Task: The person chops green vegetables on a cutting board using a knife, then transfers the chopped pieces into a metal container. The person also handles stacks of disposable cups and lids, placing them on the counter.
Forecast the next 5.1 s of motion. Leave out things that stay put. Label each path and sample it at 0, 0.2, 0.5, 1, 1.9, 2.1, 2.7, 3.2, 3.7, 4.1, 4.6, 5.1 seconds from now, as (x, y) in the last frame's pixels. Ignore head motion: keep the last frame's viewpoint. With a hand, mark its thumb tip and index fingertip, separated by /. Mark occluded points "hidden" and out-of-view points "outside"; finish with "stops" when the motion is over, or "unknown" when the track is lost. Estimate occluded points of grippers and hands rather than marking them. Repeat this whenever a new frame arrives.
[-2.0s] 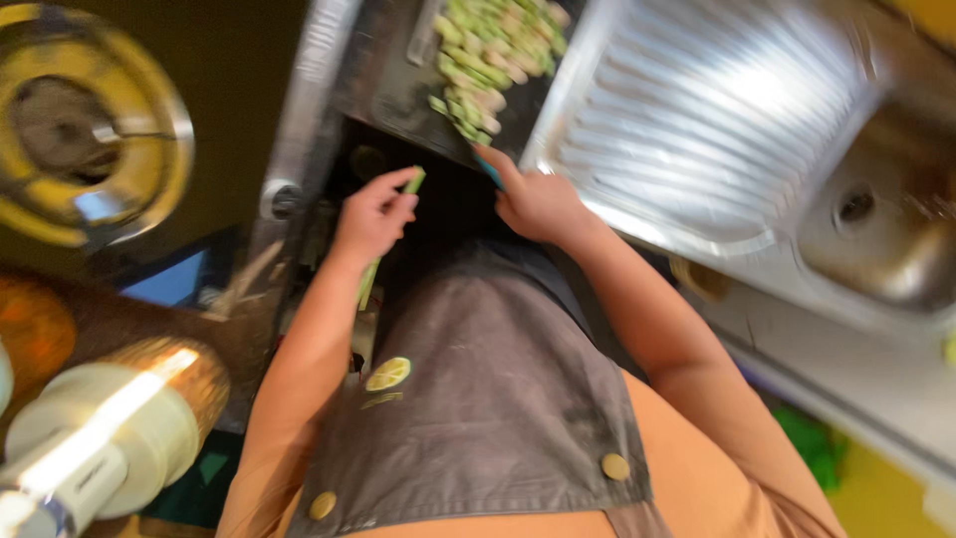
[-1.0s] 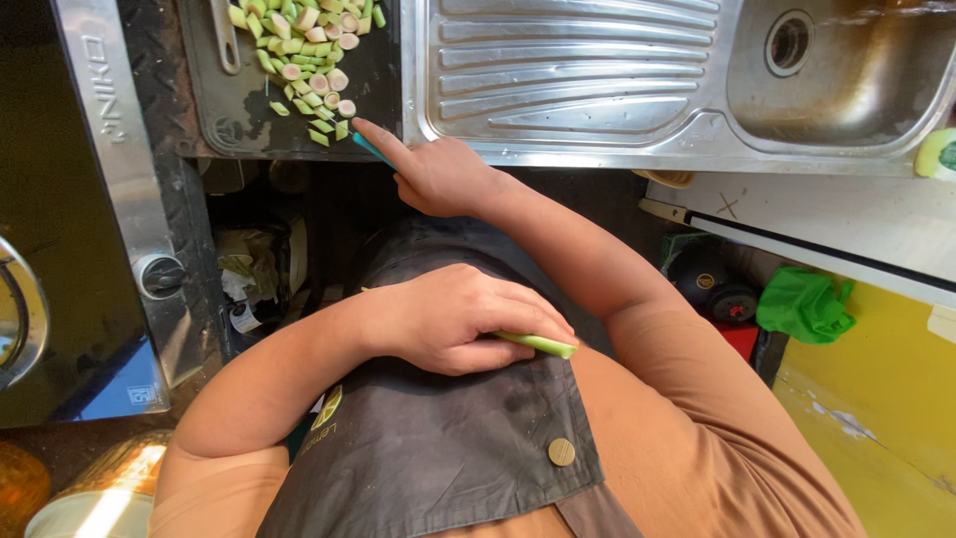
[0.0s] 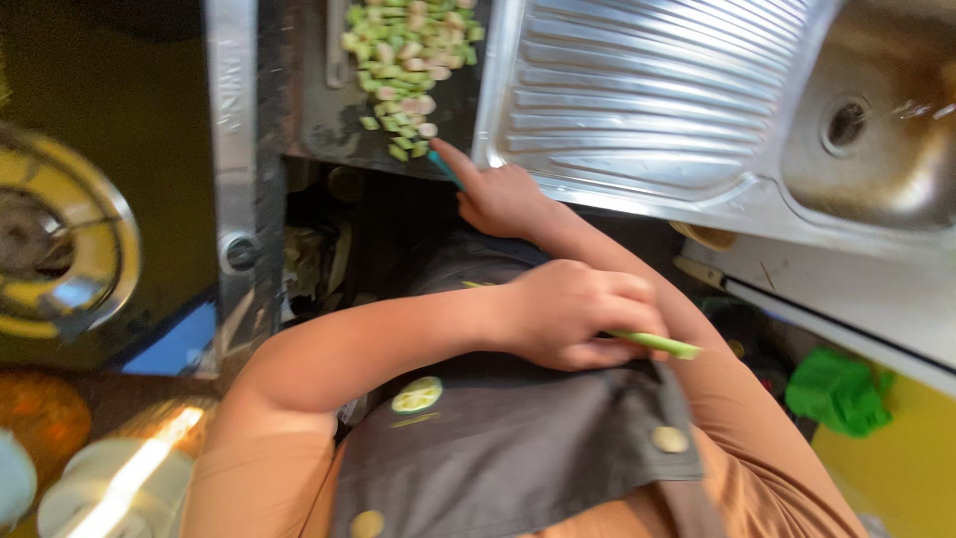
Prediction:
small knife with blue handle: (436, 157) (432, 154) (420, 171) (400, 170) (383, 152) (393, 167) (380, 156) (389, 153) (367, 140) (379, 143) (363, 136) (391, 175)
green lemongrass stalk: (635, 338) (630, 325) (373, 193) (369, 173) (364, 201) (352, 194) (367, 199) (367, 191) (365, 198) (366, 184) (362, 188) (368, 181)
left hand: (637, 363)/(663, 361) (615, 356)/(650, 323) (380, 201)/(381, 170) (379, 174)/(381, 150) (378, 182)/(373, 154) (366, 181)/(361, 154) (375, 183)/(370, 151) (379, 183)/(376, 158) (372, 191)/(368, 160) (374, 184)/(370, 155) (364, 182)/(359, 146) (374, 177)/(373, 148)
right hand: (463, 200)/(438, 136) (459, 198)/(434, 131) (453, 213)/(419, 151) (439, 212)/(399, 158) (427, 210)/(388, 146) (440, 214)/(397, 158) (426, 213)/(389, 150) (433, 210)/(395, 147) (419, 205)/(382, 141) (423, 200)/(383, 136) (412, 202)/(374, 136) (439, 226)/(399, 165)

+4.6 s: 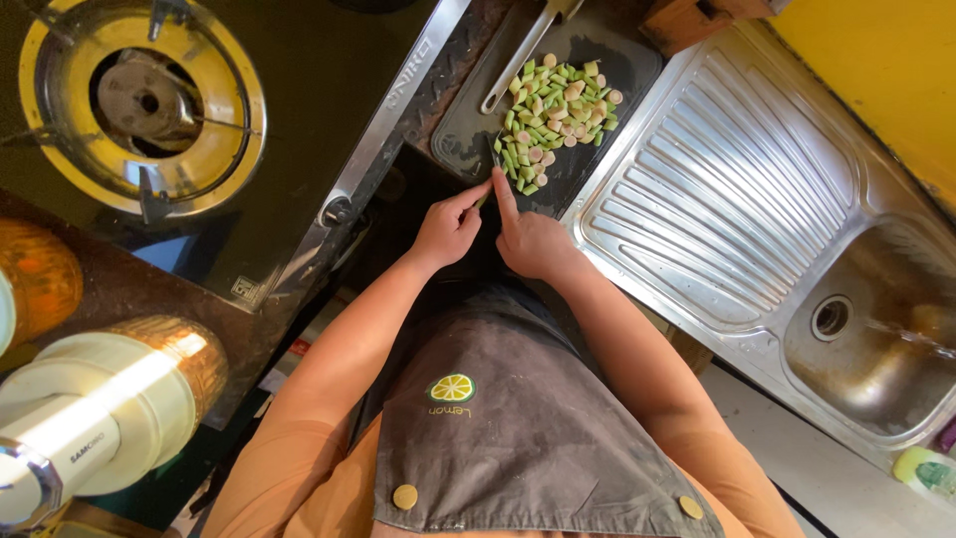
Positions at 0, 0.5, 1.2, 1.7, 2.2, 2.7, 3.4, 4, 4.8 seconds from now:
small knife with blue handle: (494, 170) (503, 211) (503, 205) (499, 197) (490, 169) (505, 210) (411, 279) (411, 273) (483, 258)
green lemongrass stalk: (472, 211) (476, 206) (477, 200) (483, 198) (480, 204) (475, 245) (435, 321) (417, 313) (432, 266)
left hand: (476, 207)/(488, 177) (483, 206)/(494, 183) (479, 204)/(485, 185) (488, 201)/(492, 190) (481, 207)/(486, 189) (477, 246)/(476, 232) (428, 314)/(437, 303) (410, 308)/(414, 296) (428, 278)/(430, 265)
right hand: (505, 239)/(506, 175) (521, 269)/(517, 207) (517, 261)/(513, 198) (508, 257)/(508, 196) (506, 235)/(502, 170) (482, 266)/(514, 183) (443, 328)/(406, 260) (432, 324)/(410, 251) (498, 292)/(486, 243)

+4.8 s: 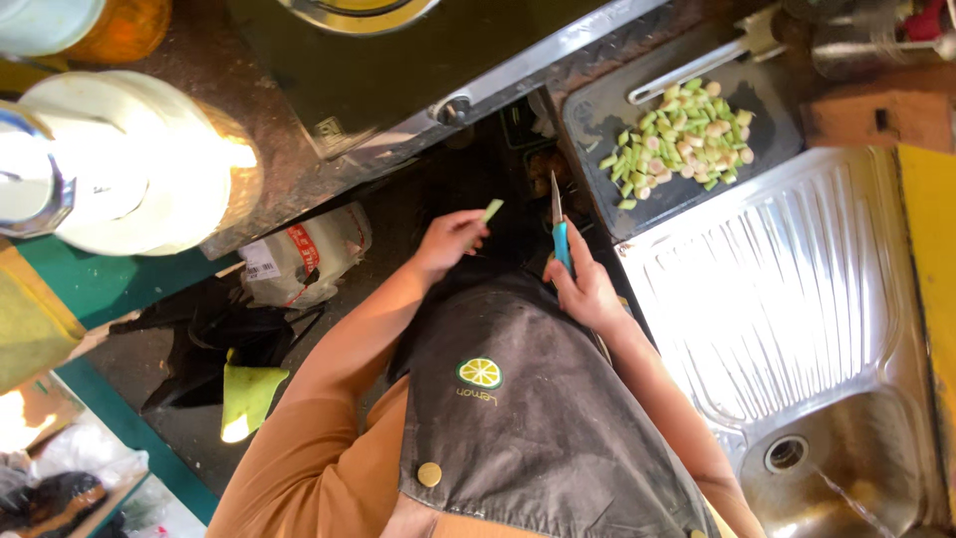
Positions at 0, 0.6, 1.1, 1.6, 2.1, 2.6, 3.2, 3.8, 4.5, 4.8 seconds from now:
small knife with blue handle: (559, 229) (611, 219) (605, 204) (597, 172) (617, 202) (596, 228) (598, 198) (646, 215) (607, 218) (602, 207)
green lemongrass stalk: (487, 215) (581, 188) (584, 182) (575, 183) (572, 201) (473, 233) (558, 247) (556, 228) (595, 181) (596, 183)
left hand: (478, 224)/(486, 214) (588, 191)/(592, 183) (582, 193)/(591, 176) (578, 188)/(587, 180) (568, 208)/(575, 191) (467, 235)/(473, 218) (542, 260)/(554, 237) (545, 230)/(550, 231) (588, 191)/(588, 188) (588, 192)/(594, 183)
right hand: (555, 266)/(568, 216) (605, 267)/(621, 210) (599, 256)/(615, 201) (587, 235)/(611, 178) (605, 254)/(632, 196) (597, 274)/(610, 211) (555, 256)/(605, 186) (606, 268)/(648, 207) (590, 274)/(618, 214) (585, 270)/(611, 208)

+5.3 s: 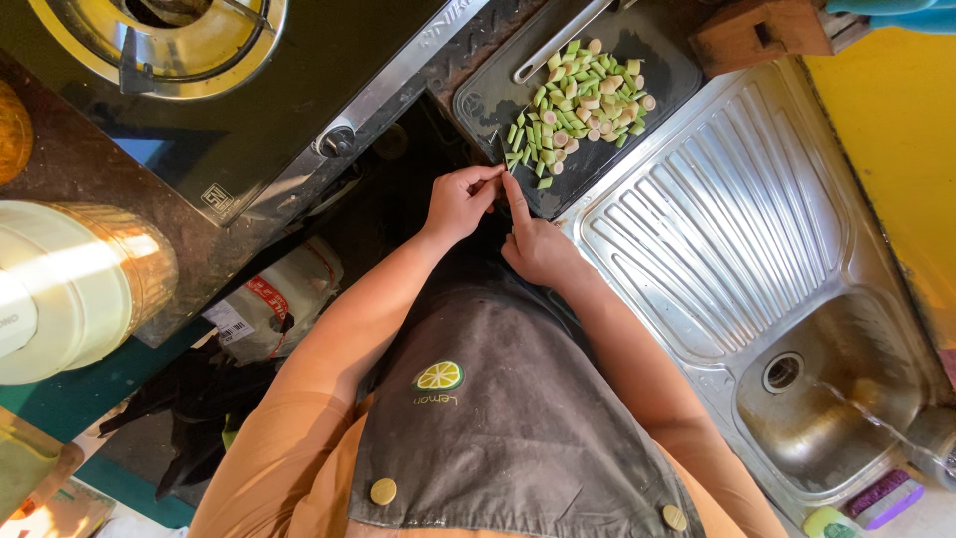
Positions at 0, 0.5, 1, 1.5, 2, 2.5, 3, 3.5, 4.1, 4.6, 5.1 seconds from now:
small knife with blue handle: (505, 172) (514, 194) (516, 195) (510, 174) (503, 217) (441, 225) (464, 218) (555, 227) (853, 464) (924, 474) (826, 524)
left hand: (498, 181)/(504, 167) (496, 175)/(502, 168) (497, 179)/(503, 170) (494, 200)/(501, 188) (481, 237)/(495, 229) (426, 249)/(433, 233) (307, 194)/(298, 199) (464, 254)/(478, 246) (638, 369)/(648, 361) (867, 443)/(860, 427) (915, 467)/(899, 452)
right hand: (510, 242)/(516, 175) (518, 253)/(523, 187) (523, 260)/(526, 193) (520, 242)/(521, 172) (506, 261)/(509, 190) (444, 280)/(438, 204) (470, 273)/(470, 201) (526, 262)/(560, 224) (843, 480)/(851, 460) (877, 483)/(937, 488) (800, 537)/(837, 531)

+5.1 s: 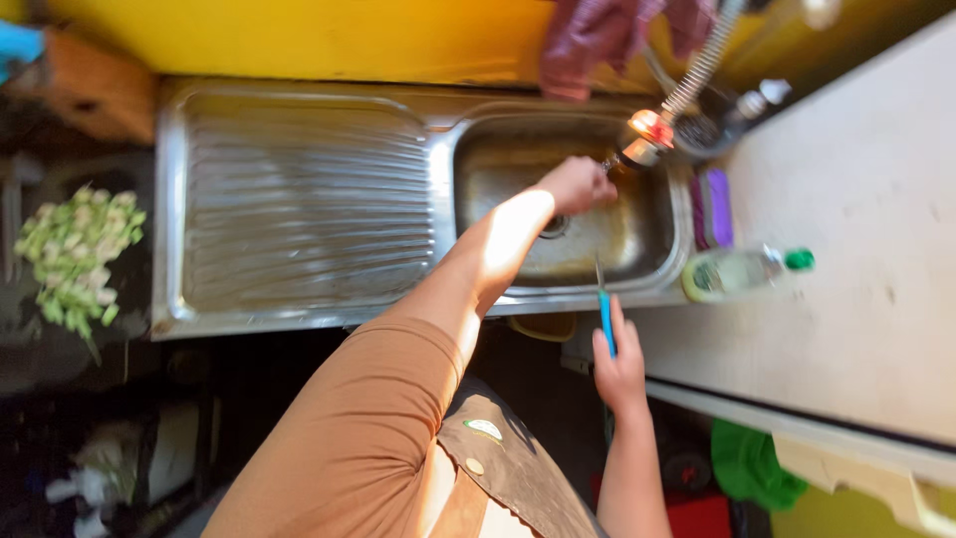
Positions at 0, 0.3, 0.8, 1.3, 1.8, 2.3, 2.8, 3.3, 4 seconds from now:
small knife with blue handle: (603, 303) (543, 348) (199, 237) outside outside outside outside outside outside
left hand: (614, 191)/(602, 193) (481, 263)/(500, 252) (225, 345)/(241, 328) (93, 391)/(68, 415) (132, 365)/(122, 383) (135, 386)/(131, 402) (135, 427)/(133, 438) (140, 394)/(139, 409) (132, 402)/(149, 385)
right hand: (600, 335)/(616, 298) (563, 370)/(557, 347) (264, 248)/(266, 228) outside outside outside outside outside outside

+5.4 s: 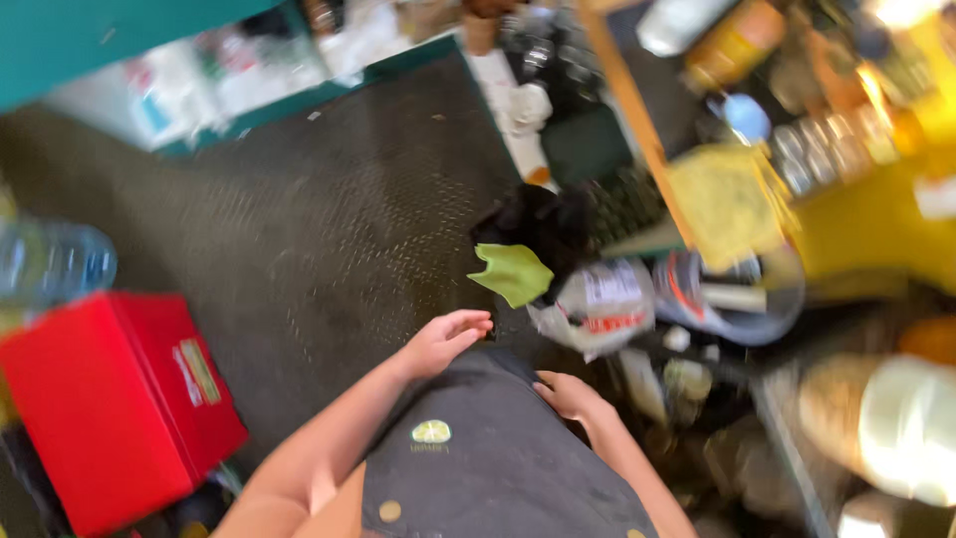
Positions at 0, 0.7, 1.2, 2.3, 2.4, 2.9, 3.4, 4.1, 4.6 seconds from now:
left hand: (475, 334)/(486, 316) (308, 210)/(311, 197) (178, 43)/(185, 34) outside outside outside outside outside outside
right hand: (536, 387)/(539, 373) (385, 185)/(382, 172) outside outside outside outside outside outside outside

